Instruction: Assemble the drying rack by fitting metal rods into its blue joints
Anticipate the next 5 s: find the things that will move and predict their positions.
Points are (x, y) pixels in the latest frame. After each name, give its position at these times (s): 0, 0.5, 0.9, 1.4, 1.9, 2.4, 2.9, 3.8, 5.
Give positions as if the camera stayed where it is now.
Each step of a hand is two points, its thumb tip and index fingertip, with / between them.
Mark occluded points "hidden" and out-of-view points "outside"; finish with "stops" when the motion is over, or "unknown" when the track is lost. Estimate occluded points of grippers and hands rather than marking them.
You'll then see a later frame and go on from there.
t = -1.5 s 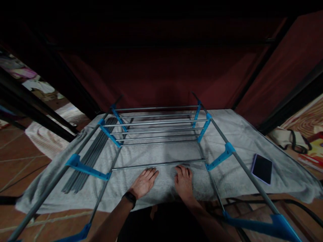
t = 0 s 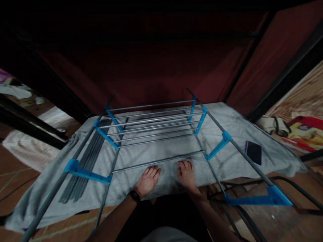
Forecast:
grey metal rod: (159, 161) (159, 161) (159, 161) (159, 161) (159, 161) (159, 161) (163, 164) (156, 168) (153, 167)
left hand: (157, 177)/(161, 171) (155, 175)/(161, 170) (155, 175)/(161, 170) (155, 175)/(161, 170) (154, 175)/(160, 170) (149, 172)/(153, 163) (150, 172)/(155, 165) (144, 177)/(154, 169) (147, 168)/(151, 167)
right hand: (181, 169)/(177, 165) (180, 169)/(177, 164) (180, 168)/(177, 164) (181, 169)/(177, 165) (185, 165)/(180, 160) (184, 161)/(181, 155) (184, 163)/(183, 159) stops

